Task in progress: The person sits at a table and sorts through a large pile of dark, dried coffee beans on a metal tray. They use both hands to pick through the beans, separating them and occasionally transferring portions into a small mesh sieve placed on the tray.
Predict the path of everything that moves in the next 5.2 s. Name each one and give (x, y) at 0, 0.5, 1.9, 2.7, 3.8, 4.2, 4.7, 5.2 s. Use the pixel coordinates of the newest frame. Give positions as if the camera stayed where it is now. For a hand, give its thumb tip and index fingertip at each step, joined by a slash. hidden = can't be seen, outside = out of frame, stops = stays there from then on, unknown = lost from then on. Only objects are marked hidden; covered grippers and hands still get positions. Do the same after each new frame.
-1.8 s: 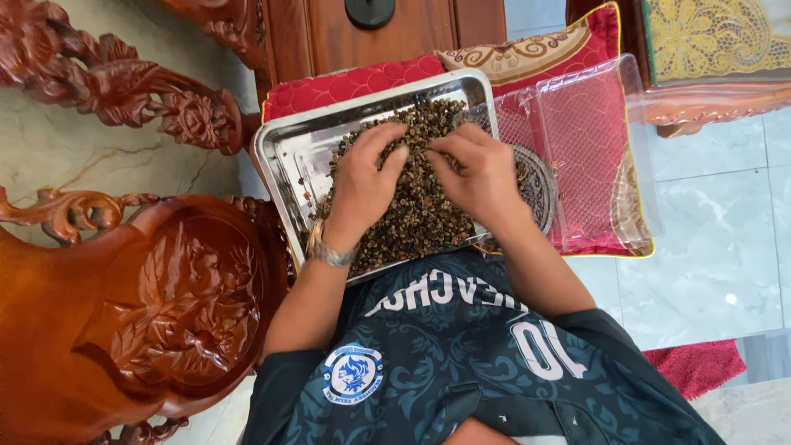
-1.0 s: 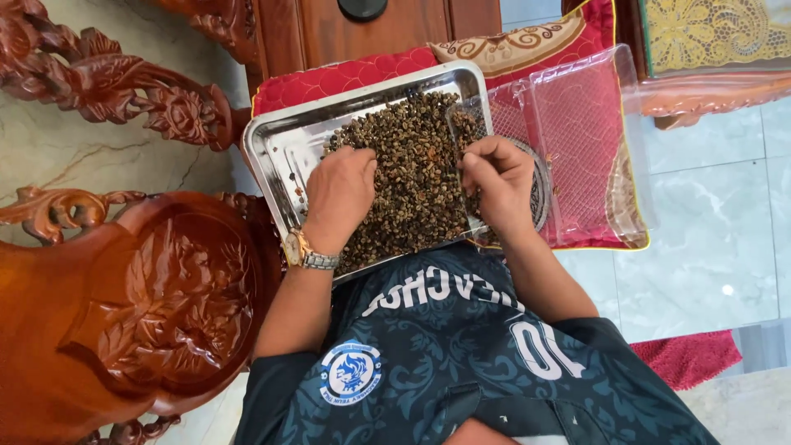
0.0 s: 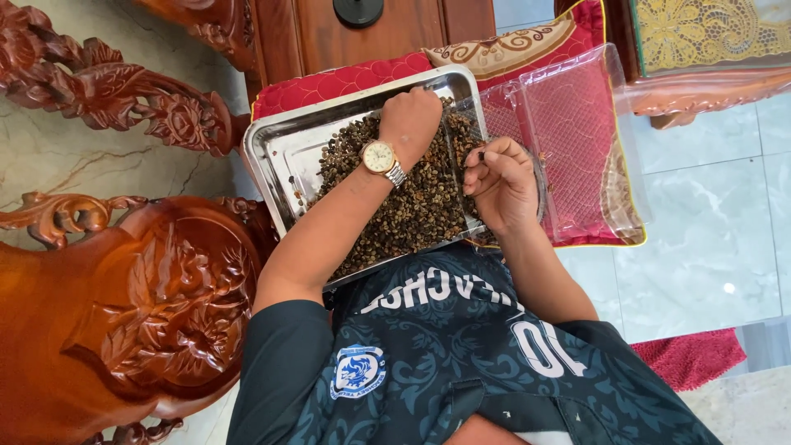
left hand: (423, 110)/(421, 118) (409, 137)/(408, 148) (394, 166)/(394, 154) (358, 110)/(414, 113) (494, 93)/(511, 101) (384, 172)/(384, 164) (367, 185)/(369, 175) (382, 130)/(385, 123)
right hand: (490, 155)/(488, 154) (504, 167)/(506, 161) (429, 181)/(428, 165) (416, 143)/(413, 123) (405, 250)/(409, 231) (420, 196)/(421, 179) (406, 187)/(405, 182) (429, 141)/(428, 133)

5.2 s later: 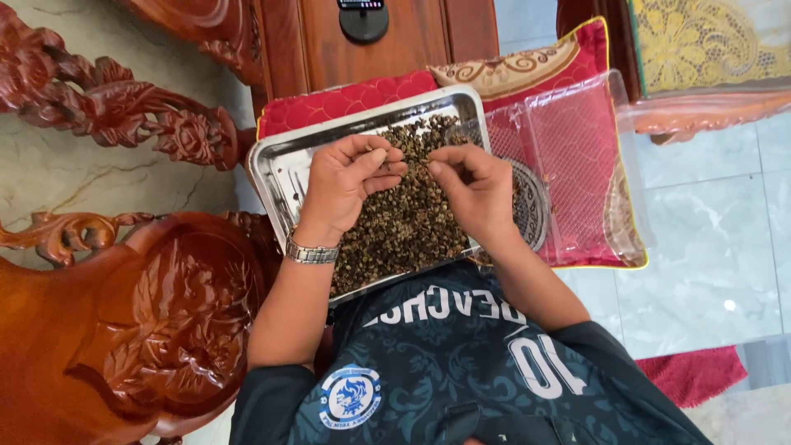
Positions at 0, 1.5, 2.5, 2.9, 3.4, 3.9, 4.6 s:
left hand: (385, 148)/(388, 142) (351, 207)/(350, 196) (487, 172)/(486, 116) (394, 190)/(387, 176) (376, 201)/(372, 186) (377, 189)/(384, 175) (333, 125)/(384, 122)
right hand: (431, 160)/(430, 153) (499, 189)/(506, 172) (690, 173)/(705, 149) (601, 206)/(620, 154) (418, 207)/(414, 182) (404, 205)/(401, 186) (403, 162)/(397, 143)

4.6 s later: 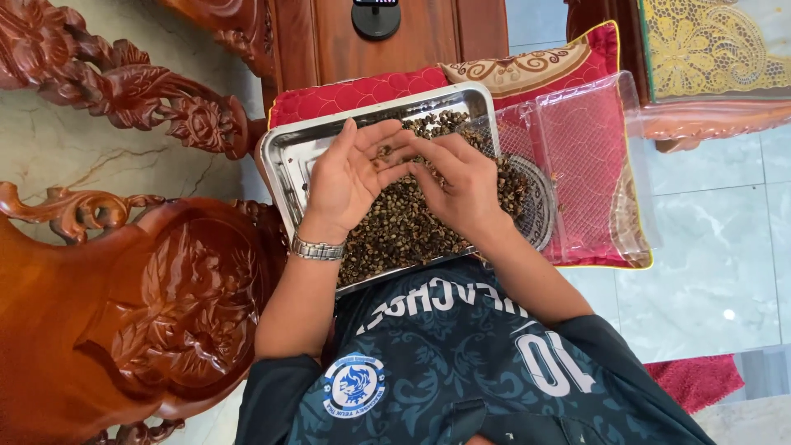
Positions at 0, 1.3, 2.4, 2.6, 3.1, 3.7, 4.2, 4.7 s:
left hand: (347, 122)/(396, 121) (393, 206)/(392, 191) (372, 211)/(370, 206) (383, 206)/(387, 198) (370, 163)/(385, 147) (395, 168)/(421, 158) (390, 205)/(388, 197) (389, 212)/(389, 214)
right hand: (414, 161)/(408, 142) (514, 183)/(519, 175) (424, 208)/(422, 195) (409, 221)/(408, 207) (419, 195)/(419, 195) (411, 186)/(410, 175) (516, 178)/(522, 158) (413, 203)/(411, 199)

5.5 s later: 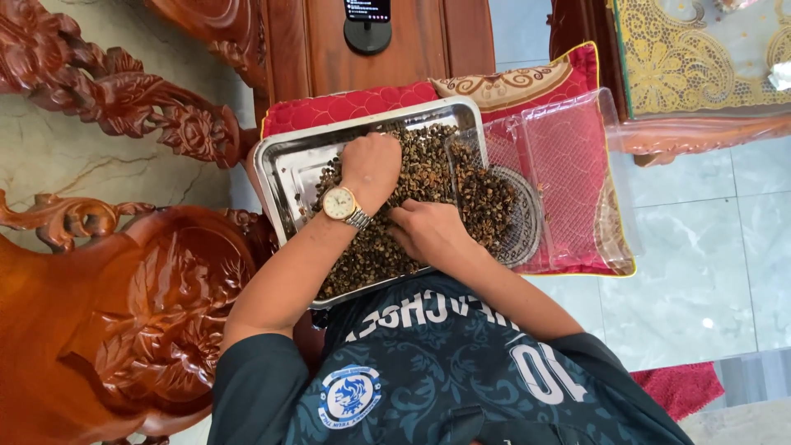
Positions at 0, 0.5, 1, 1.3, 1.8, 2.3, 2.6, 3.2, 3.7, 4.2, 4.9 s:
left hand: (385, 153)/(378, 162) (398, 162)/(403, 165) (382, 198)/(384, 191) (396, 224)/(394, 212) (392, 219)/(387, 211) (380, 215)/(376, 216) (382, 217)/(375, 218) (380, 213)/(379, 210) (380, 217)/(379, 210) (385, 196)/(382, 204) (370, 203)/(362, 191)
right hand: (394, 226)/(398, 221) (421, 173)/(420, 148) (415, 204)/(407, 200) (482, 200)/(475, 194) (416, 220)/(410, 199) (399, 215)/(400, 216) (405, 213)/(405, 216) (400, 220)/(398, 196) (401, 215)/(398, 198) (399, 213)/(398, 204) (482, 191)/(487, 169)

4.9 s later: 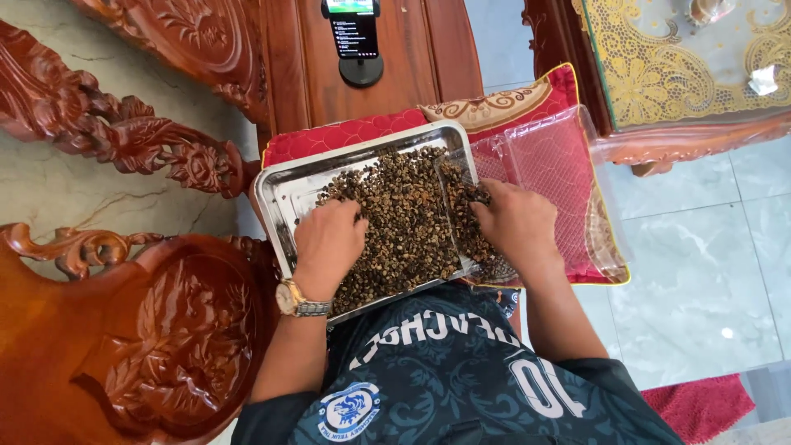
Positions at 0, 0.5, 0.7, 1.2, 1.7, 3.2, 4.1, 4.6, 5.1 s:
left hand: (366, 227)/(358, 217) (375, 227)/(375, 229) (374, 212)/(379, 208) (383, 225)/(380, 214) (382, 234)/(378, 223) (364, 224)/(365, 209) (290, 216)/(291, 207) (274, 225)/(273, 217) (332, 248)/(330, 237)
right hand: (472, 211)/(475, 190) (394, 235)/(394, 233) (391, 223)/(393, 222) (455, 152)/(442, 157) (485, 219)/(488, 208) (482, 211)/(488, 193) (454, 211)/(456, 195) (446, 213)/(448, 198) (418, 233)/(418, 213)

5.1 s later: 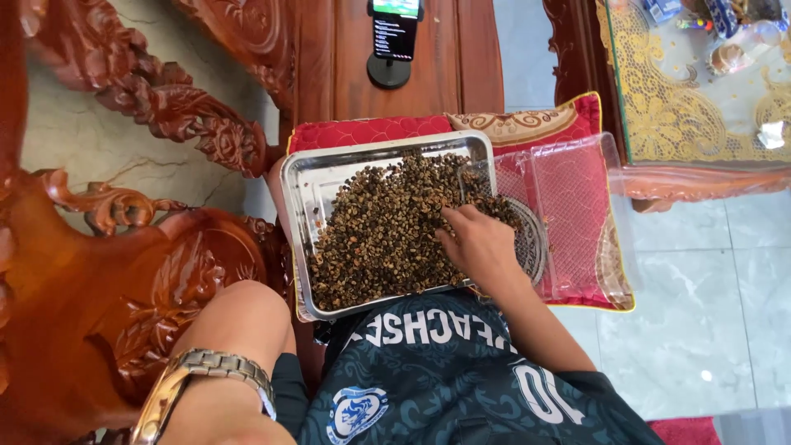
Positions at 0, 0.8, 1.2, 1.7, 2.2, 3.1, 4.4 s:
dark coffee bean: hidden hidden hidden (430, 223) (455, 227) hidden hidden
left hand: (377, 232)/(379, 221) (401, 251)/(401, 251) (406, 222)/(409, 219) (423, 222)/(430, 216) (449, 231)/(454, 225) (401, 243)/(397, 240) (418, 248)/(417, 247)
right hand: (438, 235)/(440, 215) (433, 229)/(431, 226) (430, 226)/(427, 226) (434, 222)/(429, 217) (462, 226)/(465, 214) (419, 251)/(420, 239) (440, 256)/(438, 241)

